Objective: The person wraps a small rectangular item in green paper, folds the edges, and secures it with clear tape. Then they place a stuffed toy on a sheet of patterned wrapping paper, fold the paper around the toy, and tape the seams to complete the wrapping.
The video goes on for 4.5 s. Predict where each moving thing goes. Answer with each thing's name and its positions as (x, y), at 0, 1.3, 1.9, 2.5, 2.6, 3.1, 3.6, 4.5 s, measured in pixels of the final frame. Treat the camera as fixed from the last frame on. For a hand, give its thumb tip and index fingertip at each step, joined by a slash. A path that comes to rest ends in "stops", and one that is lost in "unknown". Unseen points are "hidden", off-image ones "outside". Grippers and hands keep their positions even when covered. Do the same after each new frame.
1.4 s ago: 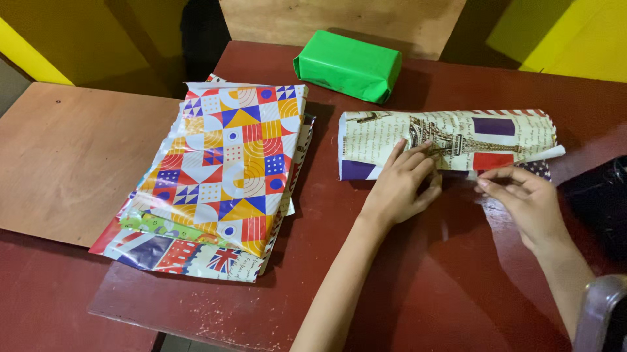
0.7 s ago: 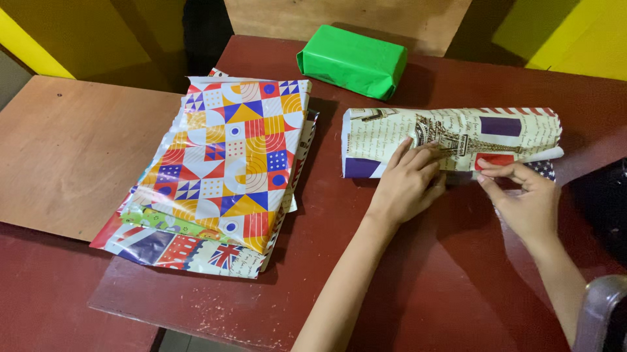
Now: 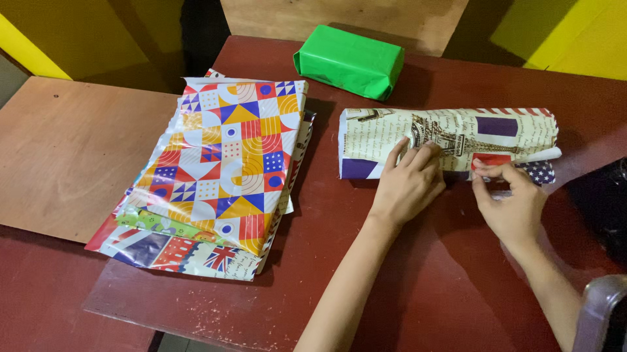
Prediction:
Eiffel Tower patterned wrapping paper: (448, 142) (447, 140) (447, 138) (445, 139) (444, 138) (441, 131) stops
left hand: (441, 183)/(437, 163) (435, 171)/(439, 153) (428, 175)/(440, 162) (422, 178)/(434, 168) (421, 177)/(433, 167) (428, 177)/(454, 153) (427, 171)/(446, 151) (423, 180)/(447, 161)
right hand: (478, 174)/(483, 176) (475, 173)/(513, 161) (474, 181)/(468, 172) (464, 176)/(467, 171) (467, 177)/(472, 173) (496, 183)/(499, 176) (492, 196)/(492, 182) (515, 188)/(514, 179)

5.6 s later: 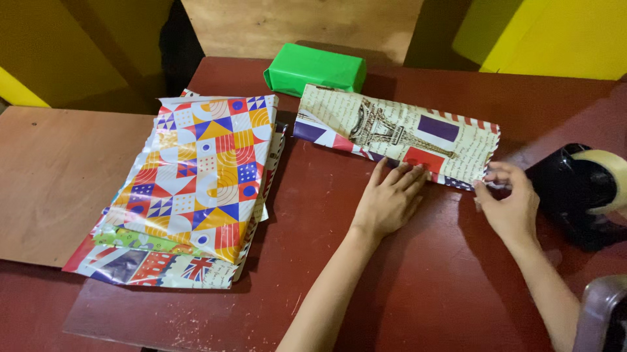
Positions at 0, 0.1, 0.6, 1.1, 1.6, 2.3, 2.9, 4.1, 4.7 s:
strip of clear tape: hidden hidden hidden (601, 209) (621, 231) (609, 235) (615, 238) (609, 226) (612, 251)
left hand: (420, 196)/(424, 169) (418, 197)/(423, 169) (417, 203)/(436, 184) (556, 230)/(589, 193) (623, 249)/outside (605, 246)/(624, 206) (609, 243)/outside (598, 246)/outside (605, 250)/outside
right hand: (479, 182)/(494, 168) (492, 179)/(500, 176) outside (613, 213)/(624, 215) outside/(620, 223) outside/(620, 239) outside/(618, 245) outside/(619, 239) outside

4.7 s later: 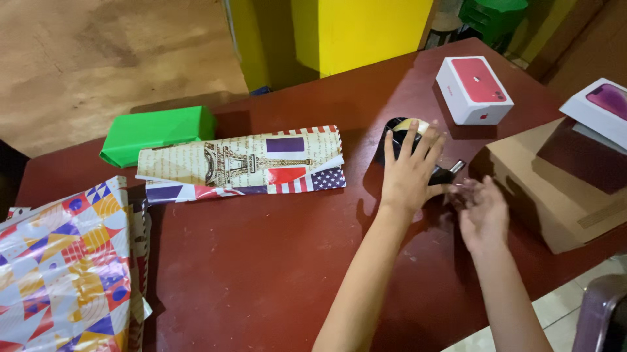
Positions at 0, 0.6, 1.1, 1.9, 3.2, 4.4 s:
strip of clear tape: (458, 188) (404, 168) (332, 173) (324, 177) (334, 184) (328, 180)
left hand: (448, 192)/(442, 133) (333, 204)/(338, 179) (313, 199)/(311, 179) (306, 194)/(302, 181) (315, 204)/(314, 179) (313, 209)/(318, 184)
right hand: (485, 179)/(474, 183) (410, 168)/(414, 157) (338, 178)/(332, 168) (334, 183)/(324, 167) (340, 183)/(337, 179) (343, 181)/(332, 177)

